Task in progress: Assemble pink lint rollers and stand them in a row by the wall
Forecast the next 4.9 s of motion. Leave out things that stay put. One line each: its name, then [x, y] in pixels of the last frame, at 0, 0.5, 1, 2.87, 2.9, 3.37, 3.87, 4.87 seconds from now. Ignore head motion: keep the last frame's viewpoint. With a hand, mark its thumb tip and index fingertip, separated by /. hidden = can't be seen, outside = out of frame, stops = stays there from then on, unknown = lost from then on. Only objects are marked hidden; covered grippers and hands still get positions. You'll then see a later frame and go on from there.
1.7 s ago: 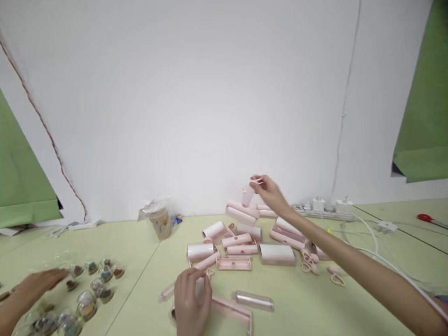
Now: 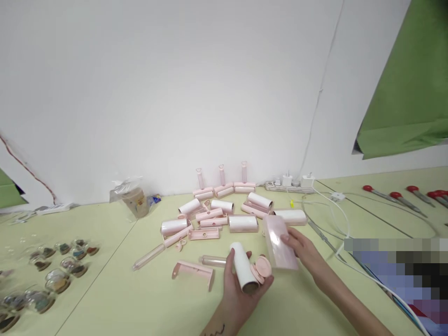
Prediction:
white lint roll: [243, 267] [227, 253] [243, 266] hidden hidden hidden [235, 267] [235, 266]
translucent pink roller cover: [280, 243] [264, 264] hidden [265, 259] stops
round pink end cap: [263, 267] [241, 252] [261, 257] hidden hidden hidden [249, 272] [233, 287]
round pink end cap: [257, 275] [238, 259] [256, 271] hidden hidden hidden hidden hidden
left hand: [233, 249]/[248, 253] [218, 238]/[227, 240] [233, 245]/[245, 249] unknown
right hand: [278, 234]/[274, 230] [266, 257]/[267, 232] [265, 252]/[261, 245] unknown

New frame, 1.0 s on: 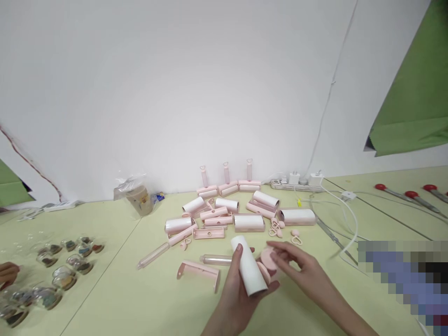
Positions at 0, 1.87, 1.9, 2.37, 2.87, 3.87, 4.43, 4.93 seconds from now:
white lint roll: [249, 266] hidden hidden hidden [241, 268] [242, 265] [187, 264] [176, 267]
pink roller bracket: [199, 273] [199, 273] [199, 273] [199, 273] [199, 273] [199, 273] [199, 273] [205, 263]
round pink end cap: [269, 258] hidden hidden hidden [257, 274] [241, 289] [185, 305] [176, 302]

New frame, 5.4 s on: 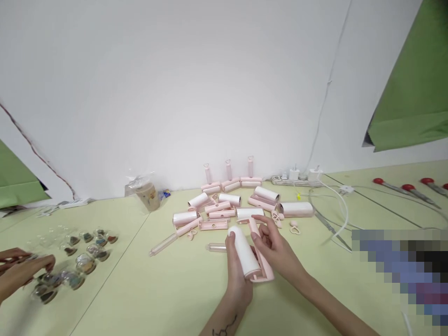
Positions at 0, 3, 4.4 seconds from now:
white lint roll: [244, 252] [293, 280] [237, 279]
translucent pink roller cover: hidden [266, 254] [239, 284]
pink roller bracket: [262, 254] [312, 272] [240, 269]
left hand: [236, 231]/[251, 236] [285, 304]/[258, 242] [235, 298]/[229, 249]
right hand: [253, 234]/[251, 221] [308, 271]/[298, 247] [248, 280]/[235, 266]

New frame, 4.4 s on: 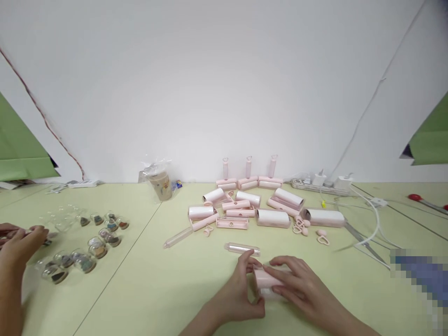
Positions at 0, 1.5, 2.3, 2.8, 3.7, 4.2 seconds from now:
white lint roll: [272, 288] [290, 296] [293, 301] [298, 305] [298, 305] [307, 314]
translucent pink roller cover: [270, 293] [293, 302] [291, 305] [298, 312] [298, 312] [307, 320]
pink roller bracket: [272, 277] [286, 283] [299, 294] [298, 290] [298, 290] [311, 304]
clear handle tube: [242, 249] [290, 267] [289, 270] [294, 276] [311, 276] [305, 279]
pink heart-loop cap: hidden hidden hidden hidden [304, 228] [304, 249]
left hand: [262, 307]/[255, 252] [278, 304]/[262, 259] [273, 296]/[275, 247] [275, 307]/[251, 254] [303, 234]/[294, 230] [281, 231]/[315, 279]
right hand: [278, 289]/[263, 272] [296, 274]/[298, 278] [298, 281]/[288, 279] [297, 284]/[278, 267] [318, 239]/[304, 232] [306, 256]/[300, 259]

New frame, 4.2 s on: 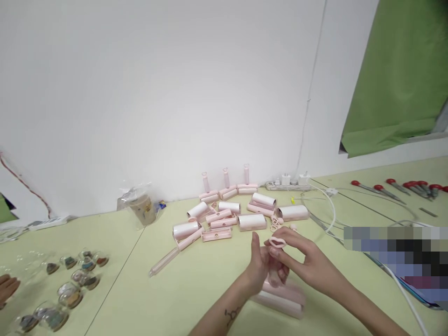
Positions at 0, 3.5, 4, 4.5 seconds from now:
white lint roll: [280, 302] [194, 203] stops
pink roller bracket: [283, 292] [193, 200] stops
clear handle tube: [275, 271] [189, 189] stops
pink heart-loop cap: [277, 245] [187, 180] stops
white lint roll: [186, 229] [196, 228] [260, 253] [275, 241]
translucent pink roller cover: [186, 235] [202, 231] [265, 250] [251, 228]
left hand: [252, 232]/[285, 269] [191, 227]/[186, 214] [268, 233]/[256, 230] [233, 217]/[228, 223]

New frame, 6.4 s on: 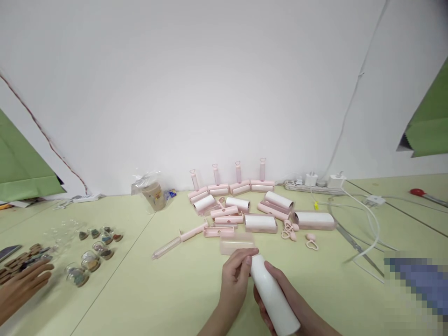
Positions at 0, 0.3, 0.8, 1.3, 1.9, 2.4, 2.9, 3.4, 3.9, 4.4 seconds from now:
white lint roll: [274, 295] [268, 273] [253, 259] [256, 261] [257, 263] [239, 269] [189, 245] [208, 249] [246, 276] [248, 276]
pink roller bracket: [221, 231] [221, 231] [221, 231] [221, 231] [221, 231] [221, 231] [220, 231] [255, 243] [262, 278] [265, 278]
round pink end cap: [252, 259] [246, 250] [232, 249] [233, 253] hidden hidden hidden hidden hidden hidden
round pink end cap: hidden [268, 296] [277, 270] [282, 269] [269, 272] [238, 296] [198, 262] [216, 270] hidden hidden
left hand: [251, 256]/[259, 253] [250, 250]/[250, 240] [233, 245]/[233, 240] [237, 253]/[235, 247] [238, 249]/[243, 248] [225, 241]/[243, 246] [181, 228]/[184, 227] [200, 231]/[199, 227] [236, 248]/[236, 241] [244, 251]/[237, 241]
right hand: [259, 261]/[256, 301] [267, 258]/[264, 280] [283, 260]/[272, 244] [268, 286]/[274, 253] [265, 284]/[263, 254] [245, 310]/[228, 294] [197, 230]/[199, 227] [245, 215]/[236, 225] [251, 246]/[242, 238] [255, 242]/[243, 238]

